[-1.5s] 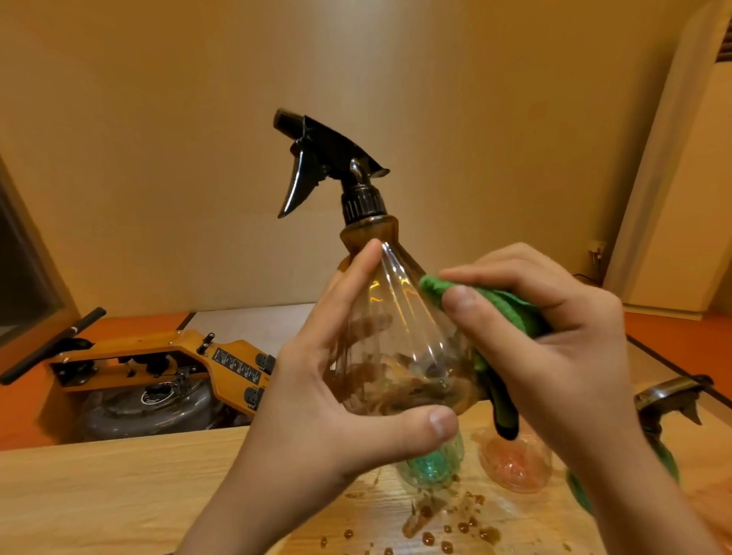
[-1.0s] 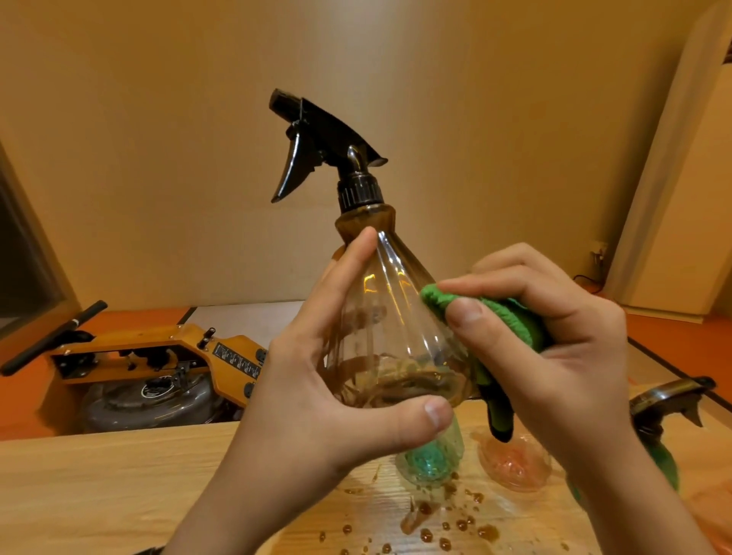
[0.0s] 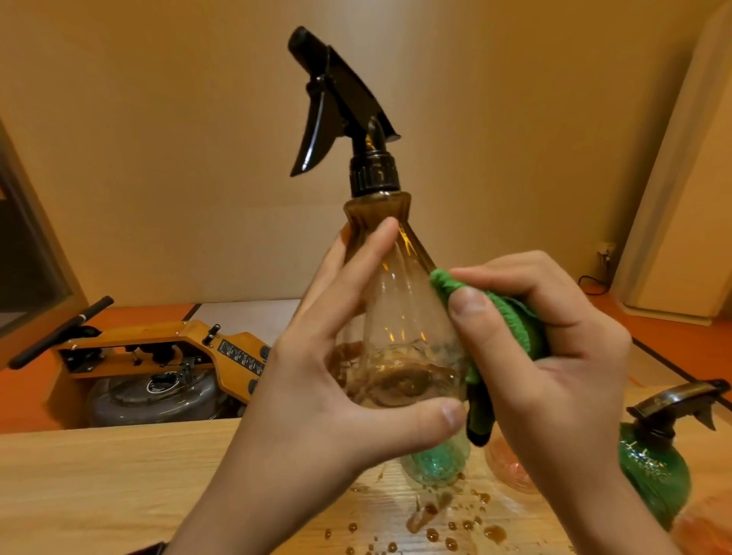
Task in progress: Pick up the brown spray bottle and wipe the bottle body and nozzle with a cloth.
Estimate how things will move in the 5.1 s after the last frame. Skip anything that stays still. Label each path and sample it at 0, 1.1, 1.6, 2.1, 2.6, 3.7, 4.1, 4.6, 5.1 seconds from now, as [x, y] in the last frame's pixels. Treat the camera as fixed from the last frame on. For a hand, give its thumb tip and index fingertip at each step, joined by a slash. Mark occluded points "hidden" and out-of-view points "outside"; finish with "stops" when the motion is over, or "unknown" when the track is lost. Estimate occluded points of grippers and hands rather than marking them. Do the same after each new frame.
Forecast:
brown spray bottle: [392, 286] [378, 283] [385, 292] [372, 289] [395, 286] [402, 290] [392, 288] [408, 286] [397, 288]
green and black cloth: [498, 338] [492, 341] [485, 339] [478, 346] [494, 332] [507, 329] [497, 335] [509, 329] [504, 342]
left hand: [474, 448]/[414, 230] [447, 400]/[399, 235] [454, 400]/[402, 238] [452, 395]/[391, 231] [426, 404]/[410, 239] [475, 426]/[420, 247] [471, 408]/[405, 235] [430, 392]/[408, 235] [454, 400]/[416, 238]
right hand: [455, 292]/[448, 287] [442, 304]/[435, 292] [449, 299]/[437, 285] [440, 306]/[428, 292] [470, 281]/[458, 274] [464, 288]/[457, 281] [457, 291]/[449, 289] [481, 280]/[469, 278] [463, 300]/[451, 294]

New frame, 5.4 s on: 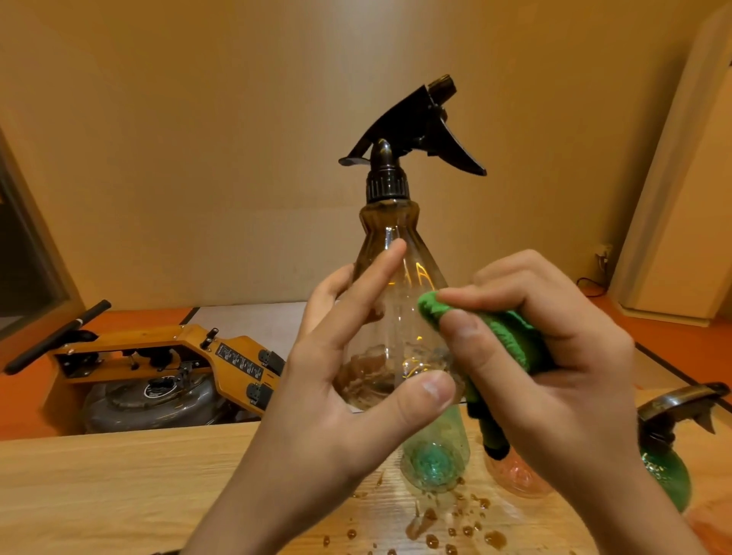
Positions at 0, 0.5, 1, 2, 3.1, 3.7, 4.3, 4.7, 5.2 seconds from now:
brown spray bottle: [398, 295] [403, 293] [418, 292] [390, 292] [407, 302] [394, 292] [400, 290] [395, 283] [388, 280]
green and black cloth: [501, 351] [500, 333] [517, 333] [487, 337] [500, 339] [487, 341] [499, 339] [495, 348] [500, 354]
left hand: [456, 400]/[416, 248] [463, 410]/[422, 245] [459, 418]/[441, 257] [459, 399]/[422, 256] [468, 416]/[435, 258] [461, 397]/[420, 241] [445, 413]/[428, 248] [445, 402]/[415, 247] [439, 391]/[409, 237]
right hand: [451, 307]/[443, 304] [471, 287]/[462, 288] [484, 281]/[480, 285] [451, 303]/[446, 291] [462, 303]/[451, 299] [462, 299]/[447, 302] [474, 285]/[468, 292] [469, 298]/[455, 299] [462, 309]/[456, 288]

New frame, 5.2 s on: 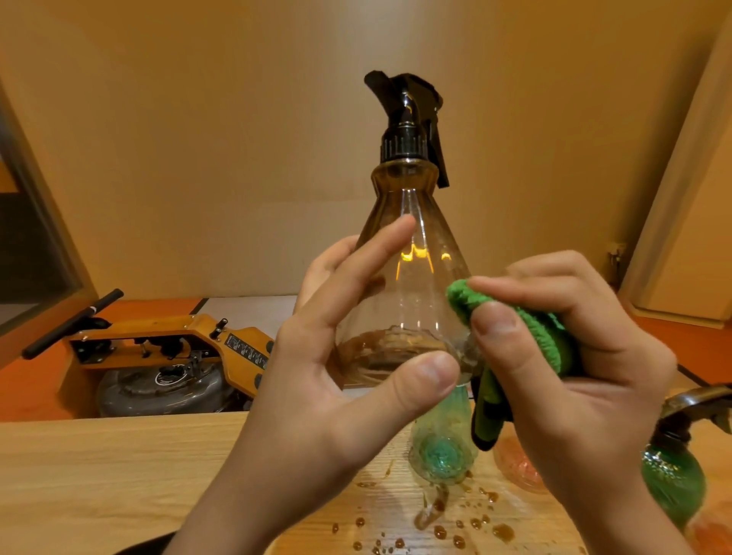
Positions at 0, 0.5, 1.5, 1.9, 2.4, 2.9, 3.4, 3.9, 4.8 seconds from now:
brown spray bottle: [408, 269] [400, 269] [402, 265] [400, 266] [421, 265] [431, 264] [422, 273] [439, 271] [433, 287]
green and black cloth: [520, 346] [506, 337] [509, 346] [510, 352] [524, 330] [535, 326] [520, 328] [536, 322] [543, 315]
left hand: [459, 380]/[431, 225] [453, 373]/[427, 226] [451, 376]/[429, 227] [449, 369]/[423, 229] [455, 374]/[434, 232] [458, 380]/[416, 207] [486, 387]/[437, 220] [481, 385]/[452, 228] [408, 298]/[421, 228]
right hand: [482, 300]/[477, 278] [475, 289]/[465, 279] [472, 300]/[456, 296] [466, 305]/[455, 293] [492, 278]/[481, 274] [519, 269]/[508, 261] [486, 280]/[479, 276] [520, 265]/[506, 264] [511, 274]/[500, 260]

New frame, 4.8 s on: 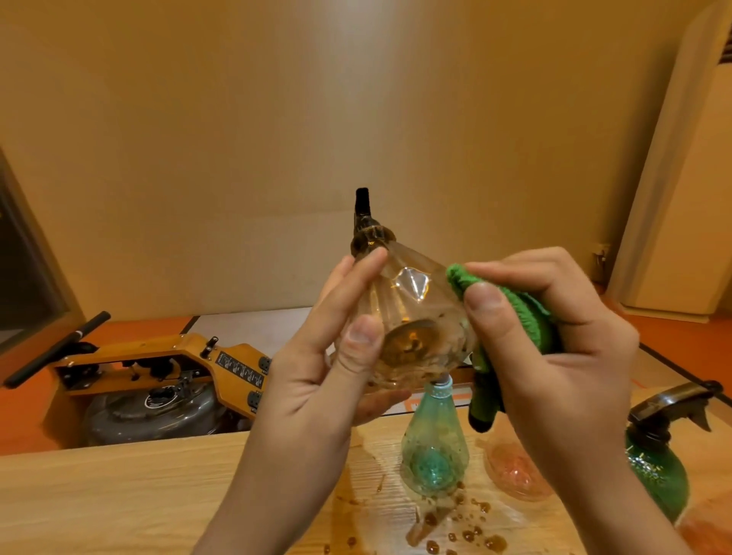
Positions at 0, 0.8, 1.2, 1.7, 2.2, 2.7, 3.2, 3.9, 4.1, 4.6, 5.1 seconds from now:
brown spray bottle: [400, 307] [387, 302] [413, 309] [432, 323] [425, 331] [413, 315] [403, 328] [412, 358] [416, 364] [417, 362] [403, 349]
green and black cloth: [507, 328] [491, 337] [519, 327] [527, 324] [518, 328] [516, 327] [520, 328] [512, 341] [511, 344] [513, 336] [510, 331]
left hand: [375, 319]/[385, 250] [363, 304]/[365, 235] [391, 338]/[388, 242] [463, 405]/[419, 260] [460, 445]/[419, 269] [468, 429]/[385, 237] [448, 472]/[398, 262] [455, 496]/[433, 283] [455, 498]/[437, 285] [456, 499]/[436, 290] [474, 515]/[414, 263]
right hand: [475, 290]/[465, 277] [458, 303]/[463, 278] [493, 284]/[497, 266] [500, 274]/[495, 257] [493, 277]/[488, 265] [474, 293]/[475, 268] [479, 291]/[478, 268] [460, 312]/[445, 290] [455, 317]/[440, 294] [463, 303]/[455, 295] [475, 292]/[466, 289]

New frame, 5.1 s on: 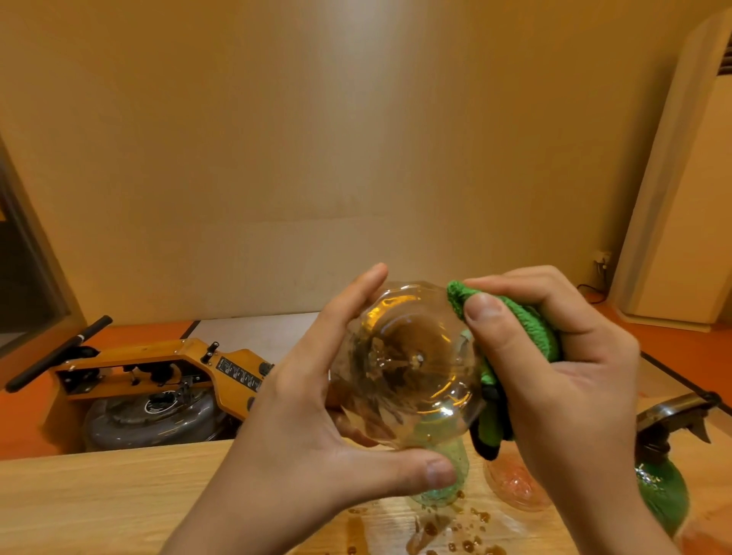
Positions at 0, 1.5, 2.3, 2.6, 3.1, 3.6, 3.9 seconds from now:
brown spray bottle: [405, 360] [382, 343] [394, 369] [400, 382] [391, 398] [394, 407] [391, 380]
green and black cloth: [509, 343] [507, 351] [500, 381] [493, 372] [474, 390] [477, 389] [495, 367]
left hand: [473, 525]/[416, 278] [436, 475]/[377, 261] [449, 500]/[408, 279] [465, 520]/[441, 298] [453, 523]/[441, 303] [461, 531]/[445, 303] [446, 520]/[418, 292]
right hand: [475, 304]/[466, 302] [457, 330]/[456, 310] [442, 369]/[426, 352] [434, 352]/[427, 328] [413, 369]/[399, 344] [420, 375]/[398, 346] [439, 347]/[425, 321]

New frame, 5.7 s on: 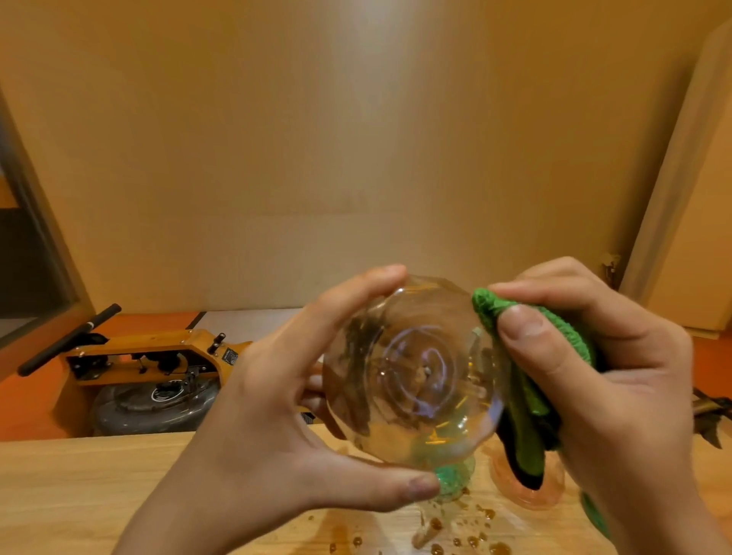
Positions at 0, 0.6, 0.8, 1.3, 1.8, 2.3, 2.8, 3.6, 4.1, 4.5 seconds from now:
brown spray bottle: [412, 371] [426, 370] [435, 423] outside outside outside outside outside outside outside
green and black cloth: [535, 366] [532, 377] [546, 430] outside outside outside outside outside outside outside
left hand: [401, 458]/[403, 320] [439, 430]/[423, 278] [407, 448]/[422, 331] outside outside outside outside outside outside outside
right hand: [492, 312]/[485, 299] [507, 323]/[486, 310] [510, 359]/[487, 354] outside/[424, 526] outside outside outside outside outside outside

